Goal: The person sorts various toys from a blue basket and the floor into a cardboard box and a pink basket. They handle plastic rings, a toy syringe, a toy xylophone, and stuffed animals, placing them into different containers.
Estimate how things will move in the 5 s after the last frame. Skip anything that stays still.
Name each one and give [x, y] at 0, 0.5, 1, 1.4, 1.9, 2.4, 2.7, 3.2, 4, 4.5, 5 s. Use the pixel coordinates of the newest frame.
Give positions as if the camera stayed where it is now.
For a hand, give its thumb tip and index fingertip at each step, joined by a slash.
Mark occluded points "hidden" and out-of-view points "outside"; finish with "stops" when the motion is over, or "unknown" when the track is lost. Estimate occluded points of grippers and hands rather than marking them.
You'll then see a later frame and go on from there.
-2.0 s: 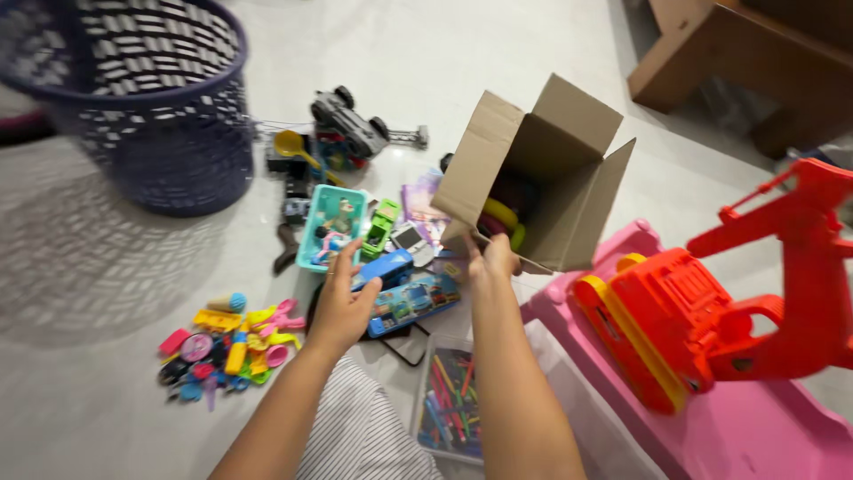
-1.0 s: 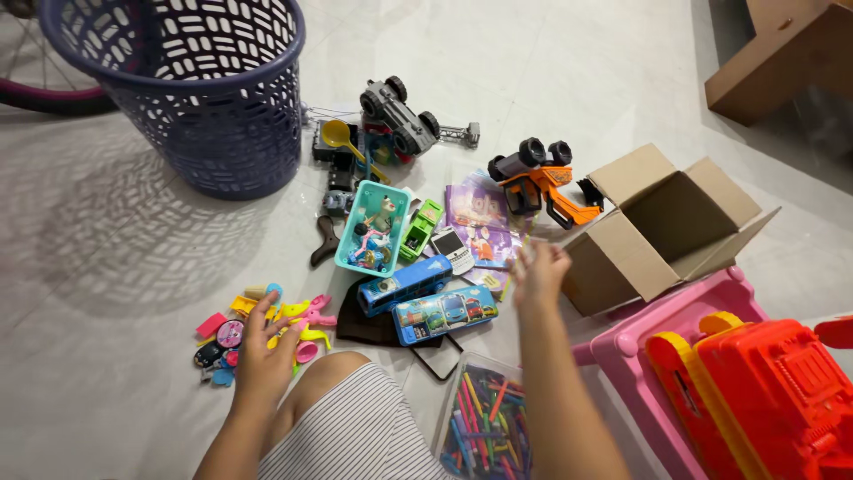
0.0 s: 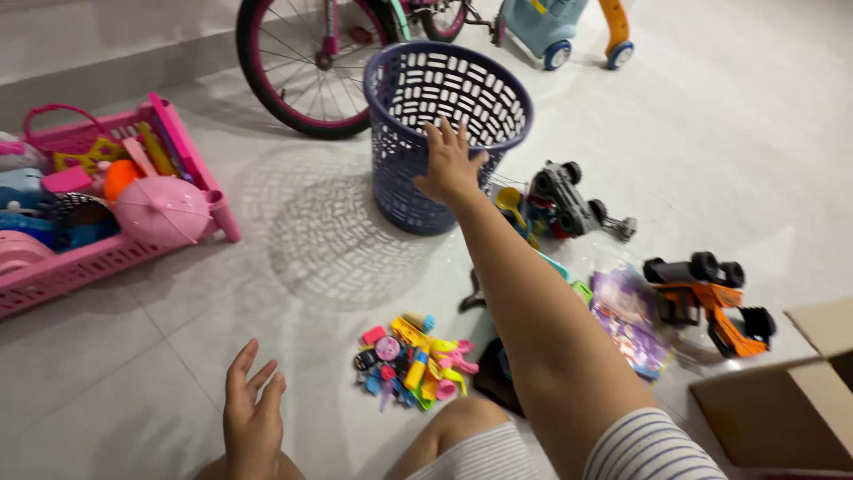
dark blue laundry basket: [440, 133] [334, 189] [336, 223] [336, 223] [336, 223] [336, 223] [336, 223] [369, 236] [366, 227] [386, 222] [386, 222]
red toy excavator: outside outside outside outside outside outside [562, 150] [348, 200] [349, 246] [354, 235] [354, 235]
left hand: [279, 376]/[255, 344] [279, 304]/[252, 265] [599, 361]/[615, 313] outside outside [733, 352]/[767, 354] [366, 242]/[381, 224] [262, 269]/[257, 248] [268, 271]/[262, 261] [230, 294]/[205, 267] outside
right hand: [416, 181]/[427, 124] [373, 245]/[374, 235] outside outside outside outside [764, 79]/[788, 11] [358, 172]/[368, 138] [377, 256]/[387, 238] [257, 229]/[272, 172] outside

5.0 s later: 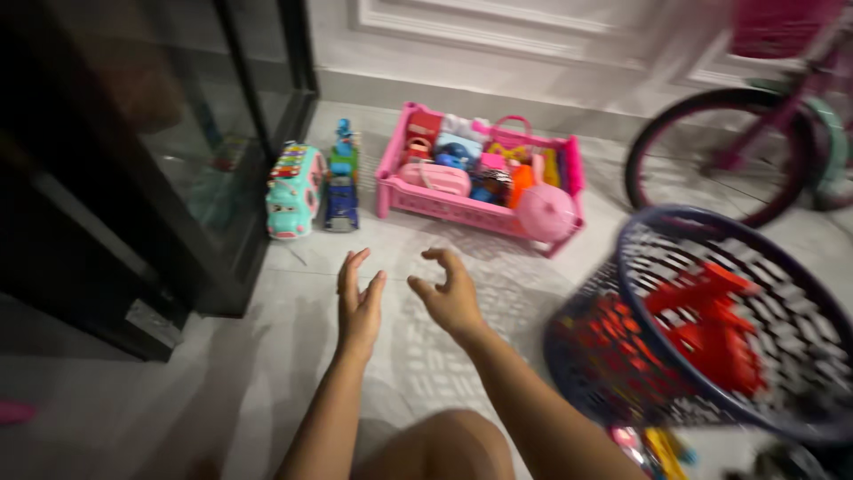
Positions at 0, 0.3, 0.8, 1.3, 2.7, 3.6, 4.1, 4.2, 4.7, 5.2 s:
red toy excavator: [693, 327] [693, 327] [693, 327] [693, 327] [693, 327] [693, 327] [693, 327] [693, 327] [693, 327] [657, 338]
teal xylophone bus toy: [295, 189] [295, 189] [298, 203] [325, 318] [604, 228] [561, 240] [546, 248] [547, 248] [589, 241] [644, 245]
blue and green toy truck: [343, 180] [343, 180] [338, 187] [371, 279] [807, 223] [691, 251] [684, 267] [697, 261] [709, 257] [727, 257]
left hand: [382, 279]/[369, 256] [327, 224]/[296, 197] [315, 234]/[285, 211] [346, 353]/[306, 334] [608, 283]/[567, 228] [570, 283]/[531, 226] [548, 292]/[513, 234] [551, 292]/[513, 237] [607, 274]/[568, 215] [715, 240]/[656, 185]
right hand: [411, 279]/[424, 255] [347, 245]/[353, 211] [330, 244]/[330, 211] [387, 338]/[395, 306] [764, 292]/[815, 261] [712, 313]/[732, 283] [711, 321]/[716, 266] [707, 315]/[710, 268] [763, 291]/[734, 290] [730, 368]/[740, 355]

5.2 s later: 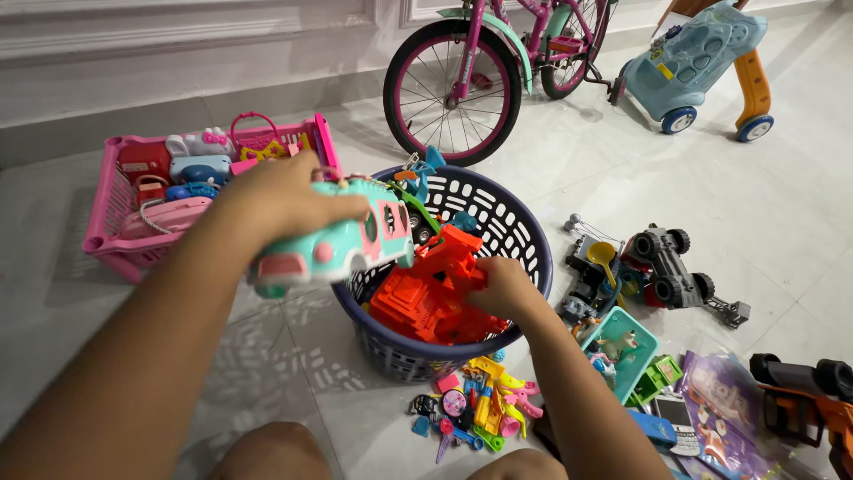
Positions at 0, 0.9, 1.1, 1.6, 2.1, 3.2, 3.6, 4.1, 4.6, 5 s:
red toy excavator: [433, 291] [444, 290] [446, 284] [470, 294] [404, 322] [404, 322] [404, 322] [365, 321] stops
teal xylophone bus toy: [340, 233] [393, 267] [394, 260] [362, 239] [367, 244] [367, 244] [367, 244] [291, 288] [274, 279] [273, 285]
left hand: [367, 215]/[317, 174] [426, 261]/[390, 218] [432, 249]/[394, 205] [434, 261]/[430, 230] [430, 338]/[396, 326] [494, 445]/[506, 423] [426, 391]/[431, 377] [336, 330]/[267, 274] [308, 313]/[251, 264] [297, 278]/[245, 224]
right hand: [469, 299]/[476, 282] [462, 288]/[469, 276] [462, 287]/[476, 277] [471, 264]/[488, 260] [469, 356]/[487, 310] [592, 456]/[594, 423] [585, 434]/[585, 406] [395, 358]/[414, 319] [406, 334]/[421, 313] [396, 337]/[417, 316]

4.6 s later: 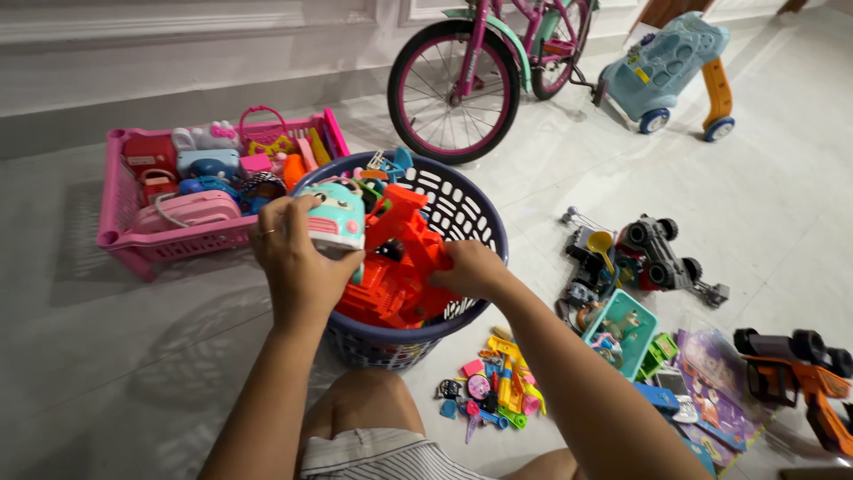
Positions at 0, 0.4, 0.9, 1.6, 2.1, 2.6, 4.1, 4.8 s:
dark blue laundry basket: [396, 260] [396, 260] [396, 260] [396, 260] [396, 260] [396, 260] [440, 231] [559, 170]
red toy excavator: [400, 264] [398, 262] [389, 269] [384, 256] [550, 148] stops
teal xylophone bus toy: [331, 220] [333, 222] [329, 249] [516, 117] stops
left hand: [359, 251]/[319, 201] [350, 219]/[313, 168] [343, 242]/[317, 193] [394, 262]/[376, 207] [381, 246]/[360, 194] [382, 236]/[362, 184] [367, 275]/[351, 225] [239, 328]/[199, 281]
right hand: [433, 280]/[443, 265] [425, 282]/[440, 266] [411, 297]/[434, 285] [400, 256]/[425, 223] [392, 283]/[416, 224] [395, 279]/[412, 227] [424, 288]/[444, 278] [408, 251]/[436, 217]

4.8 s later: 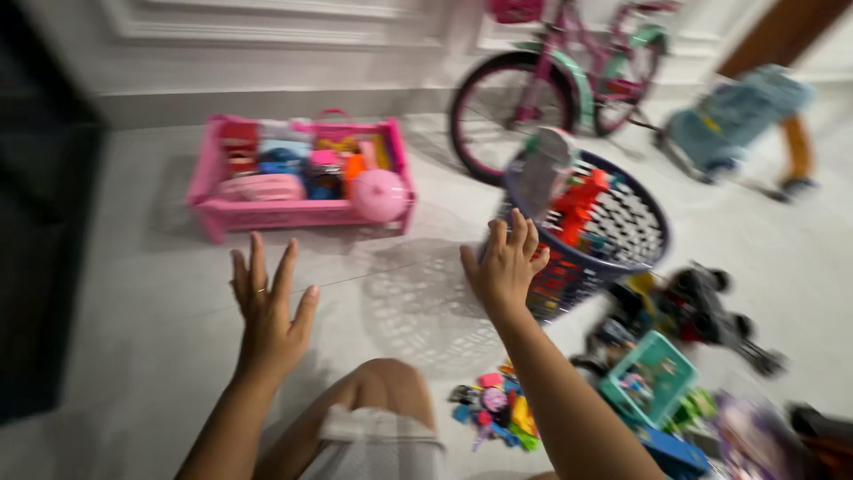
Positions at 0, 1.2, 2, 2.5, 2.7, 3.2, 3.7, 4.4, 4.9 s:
pink rectangular basket of plush toys: hidden hidden outside [386, 288] [414, 275] [383, 252] [418, 262] [461, 289] [497, 293]
white and green plush ball: hidden [537, 197] [537, 197] [537, 197] [537, 197] [537, 197] [537, 197] [537, 197] [541, 249]
brown plush monkey: hidden [265, 295] [265, 295] [265, 295] [265, 295] [265, 295] [265, 295] [265, 295] [347, 338]
left hand: [319, 287]/[298, 240] outside outside [186, 238]/[203, 233] [218, 271]/[230, 268] [240, 270]/[241, 262] [245, 258]/[237, 241] [278, 310]/[263, 273] [360, 363]/[351, 300]
right hand: [465, 251]/[496, 224] outside [352, 276]/[324, 228] [587, 249]/[576, 227] [551, 277]/[546, 262] [525, 316]/[516, 291] [532, 310]/[530, 290] [570, 321]/[588, 288] [501, 281]/[532, 235]

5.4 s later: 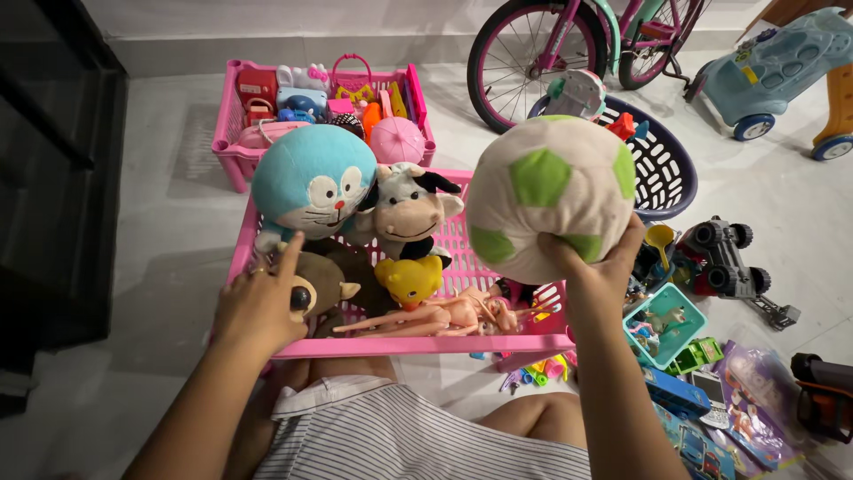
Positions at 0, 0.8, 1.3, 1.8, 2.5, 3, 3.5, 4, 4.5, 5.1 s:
white and green plush ball: [549, 197] [493, 254] [509, 261] [100, 201] [199, 313] [157, 312] stops
yellow rubber ducks: [411, 280] [411, 280] [411, 280] [411, 280] [374, 256] [507, 214] [498, 215] [527, 199] [521, 207] [409, 300]
bunch of fashion dolls: [437, 317] [437, 317] [437, 317] [437, 317] [437, 317] [437, 317] [460, 317] [459, 301] [376, 206] [361, 203]
brown plush monkey: [309, 287] [310, 283] [288, 293] stops
left hand: [300, 322]/[296, 233] [309, 310]/[286, 251] [411, 346]/[387, 264] outside/[29, 248] [217, 361]/[170, 345] [236, 292]/[213, 269] [466, 349]/[475, 311] [464, 328]/[468, 313] [390, 221]/[354, 209] [387, 215]/[337, 177]
right hand: [548, 237]/[607, 201] [499, 272]/[533, 251] [535, 312]/[563, 243] [440, 274]/[444, 240] [394, 266]/[380, 252] [527, 218]/[531, 190] [499, 217]/[505, 198] [535, 207]/[547, 187] [534, 208]/[542, 186] [401, 300]/[394, 276]

